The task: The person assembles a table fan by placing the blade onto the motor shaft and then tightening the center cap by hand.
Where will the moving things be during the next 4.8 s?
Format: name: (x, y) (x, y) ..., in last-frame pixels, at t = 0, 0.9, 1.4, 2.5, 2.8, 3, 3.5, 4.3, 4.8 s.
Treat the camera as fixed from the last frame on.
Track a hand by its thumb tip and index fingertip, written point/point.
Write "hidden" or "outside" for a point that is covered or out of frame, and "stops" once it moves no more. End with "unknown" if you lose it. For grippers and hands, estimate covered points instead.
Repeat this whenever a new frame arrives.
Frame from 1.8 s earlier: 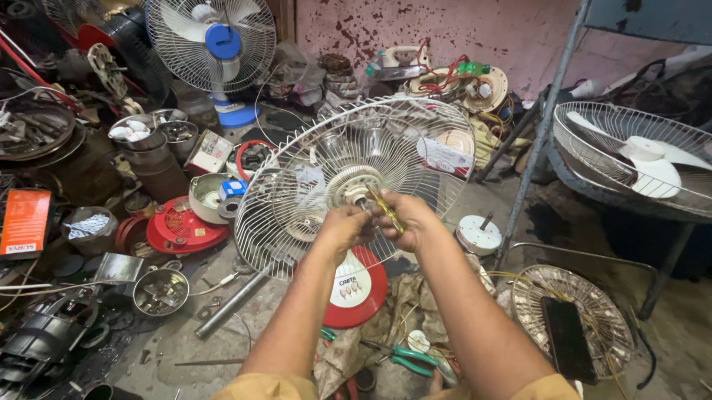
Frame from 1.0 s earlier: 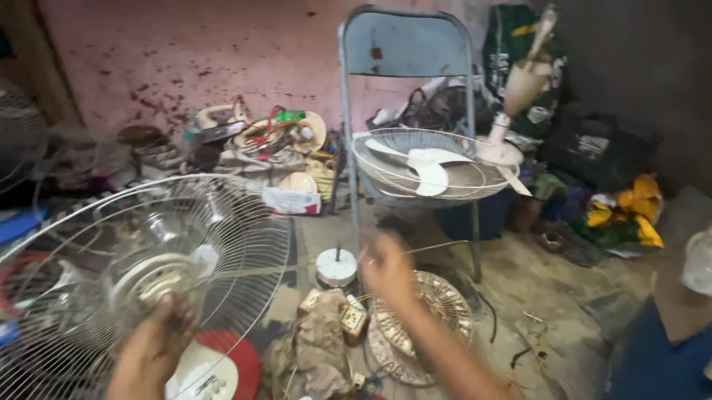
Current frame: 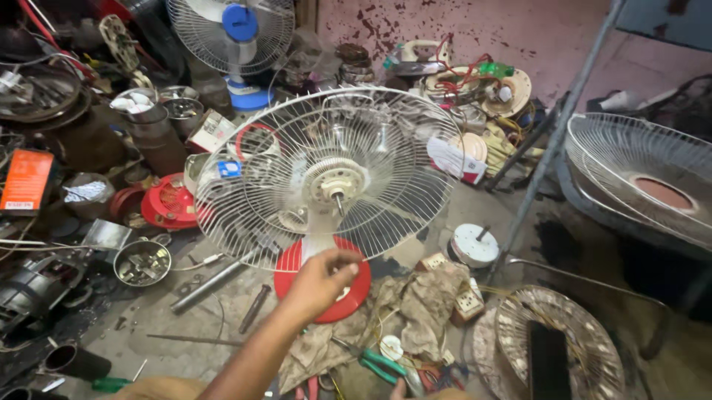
table fan with red base and wire guard: (334, 187) (334, 187) (338, 183) (342, 203) (342, 198) (342, 198) (342, 195) (334, 191) (313, 180)
white three-wing fan blade: (591, 209) (398, 291) (376, 241) (354, 222) (345, 222) (349, 226) (340, 214) (319, 185) (295, 240)
left hand: (356, 267)/(358, 258) (329, 264)/(323, 238) (226, 198)/(232, 187) (240, 264)/(233, 222) (205, 223)/(221, 204) (240, 146)/(255, 145) (324, 171)/(321, 138) (328, 171)/(320, 138) (299, 211)/(295, 181)
right hand: (666, 186)/(706, 162) (373, 315)/(406, 281) (369, 265)/(411, 230) (363, 249)/(403, 210) (359, 250)/(398, 216) (362, 254)/(390, 226) (366, 251)/(392, 224) (354, 226)/(385, 199) (381, 285)/(401, 256)

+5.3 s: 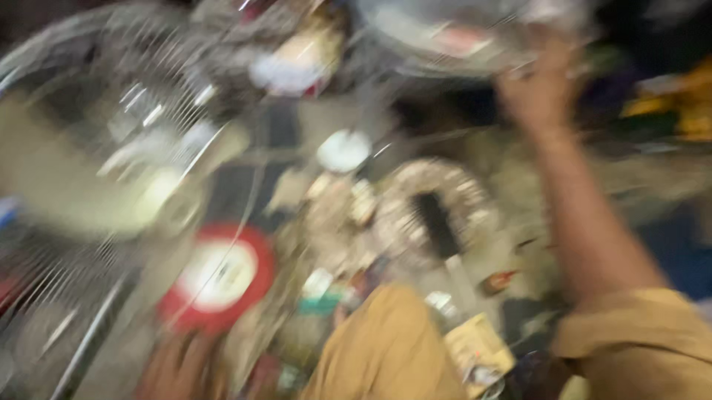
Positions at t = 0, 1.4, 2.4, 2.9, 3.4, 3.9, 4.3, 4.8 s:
white three-wing fan blade: (156, 200) (173, 122) stops
white center cap: hidden (256, 146) (230, 131) (252, 132) (225, 136) (219, 134) (210, 128) (226, 133)
left hand: (228, 283)/(215, 261) (206, 147)/(176, 127) (195, 148)/(179, 129) (186, 146)/(176, 128) (191, 144)/(181, 129) (188, 146)/(182, 130) (196, 143)/(182, 125) (196, 139)/(179, 122)
right hand: (502, 70)/(533, 25) (268, 152)/(274, 133) (234, 138)/(243, 119) (251, 138)/(261, 120) (225, 147)/(235, 121) (224, 149)/(231, 122) (216, 153)/(212, 130) (226, 146)/(234, 127)

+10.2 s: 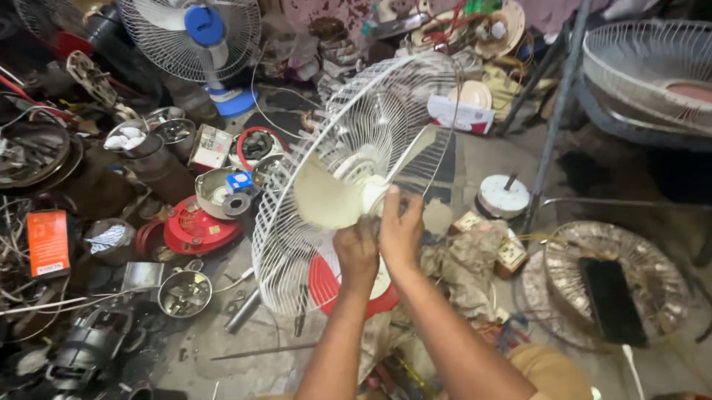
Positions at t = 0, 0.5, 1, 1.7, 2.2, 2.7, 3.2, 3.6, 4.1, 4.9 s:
white three-wing fan blade: (367, 194) (370, 190) (369, 199) (366, 212) (365, 206) (368, 214) (369, 214) (371, 201) (363, 197) (364, 200)
white center cap: (380, 199) (381, 197) (380, 212) (382, 212) (379, 207) (378, 218) (377, 220) (380, 208) (370, 210) (370, 210)
dirty beige rag: (462, 272) (462, 272) (462, 272) (462, 272) (462, 272) (462, 272) (462, 272) (462, 272) (453, 275) (423, 257)
left hand: (363, 215)/(371, 220) (365, 209)/(364, 207) (366, 205)/(358, 197) (366, 218)/(364, 217) (365, 215)/(364, 211) (365, 224)/(363, 224) (367, 219)/(363, 218) (361, 212)/(357, 209) (346, 210)/(342, 215) (345, 217)/(343, 218)
right hand: (392, 189)/(397, 196) (389, 194)/(394, 193) (371, 225)/(388, 206) (384, 230)/(394, 230) (377, 232)/(395, 230) (384, 240)/(392, 243) (379, 233)/(394, 234) (377, 233)/(391, 224) (396, 297)/(395, 297) (405, 201)/(393, 191)

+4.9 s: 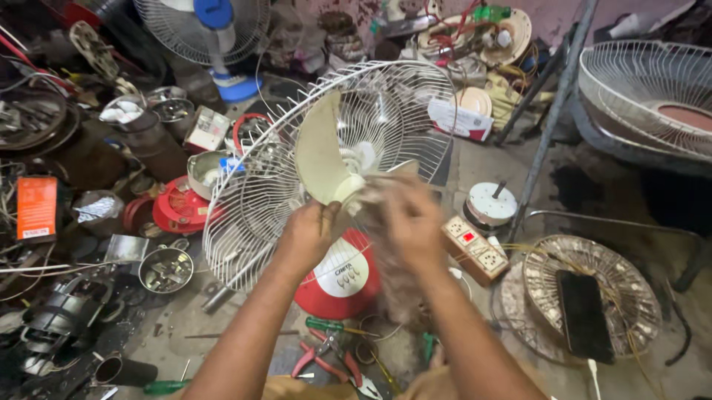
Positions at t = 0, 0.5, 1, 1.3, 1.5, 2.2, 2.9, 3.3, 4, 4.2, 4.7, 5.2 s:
dirty beige rag: (389, 244) (346, 265) (365, 241) (392, 244) (389, 301) (391, 323) stops
white power cord with plug: (455, 274) (455, 274) (455, 274) (455, 274) (455, 274) (486, 278) (508, 281) (497, 244) (510, 274) stops
left hand: (332, 205)/(331, 207) (335, 222)/(332, 207) (345, 229)/(333, 202) (322, 210)/(328, 200) (324, 229)/(328, 220) (377, 375)/(389, 341) (385, 366)/(391, 337) (375, 369)/(387, 337) (348, 333)/(315, 305) (349, 320)/(337, 281) (351, 310)/(340, 273) (347, 311)/(342, 274)
right hand: (388, 194)/(378, 183) (339, 244)/(330, 231) (368, 206)/(372, 208) (402, 189)/(406, 185) (373, 239)/(378, 238) (471, 280)/(466, 272) (513, 257)/(508, 252) (485, 265)/(494, 257) (452, 237)/(465, 203) (415, 268)/(432, 222) (394, 270)/(410, 227) (394, 282)/(411, 241)

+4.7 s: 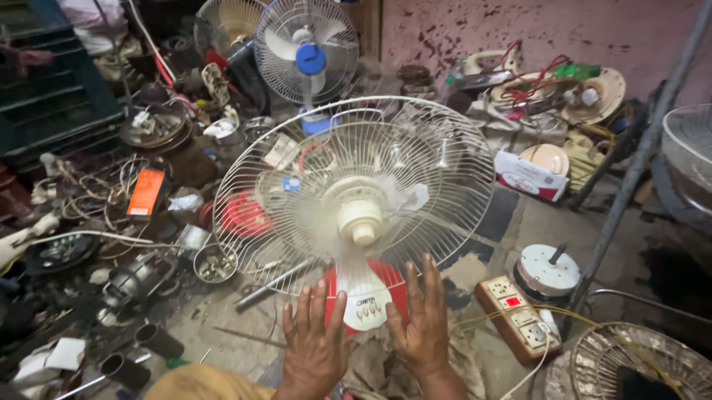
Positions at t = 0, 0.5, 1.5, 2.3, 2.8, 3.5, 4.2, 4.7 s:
left hand: (346, 335)/(339, 292) (341, 334)/(338, 293) (315, 326)/(316, 355) (317, 320)/(321, 332) (325, 360)/(293, 303) (332, 318)/(351, 360) (355, 311)/(386, 350) (357, 311)/(386, 349)
right hand: (388, 302)/(412, 262) (386, 315)/(408, 276) (403, 345)/(403, 381) (364, 325)/(376, 354) (342, 352)/(391, 309) (433, 320)/(413, 346) (414, 322)/(397, 345) (392, 329)/(393, 341)

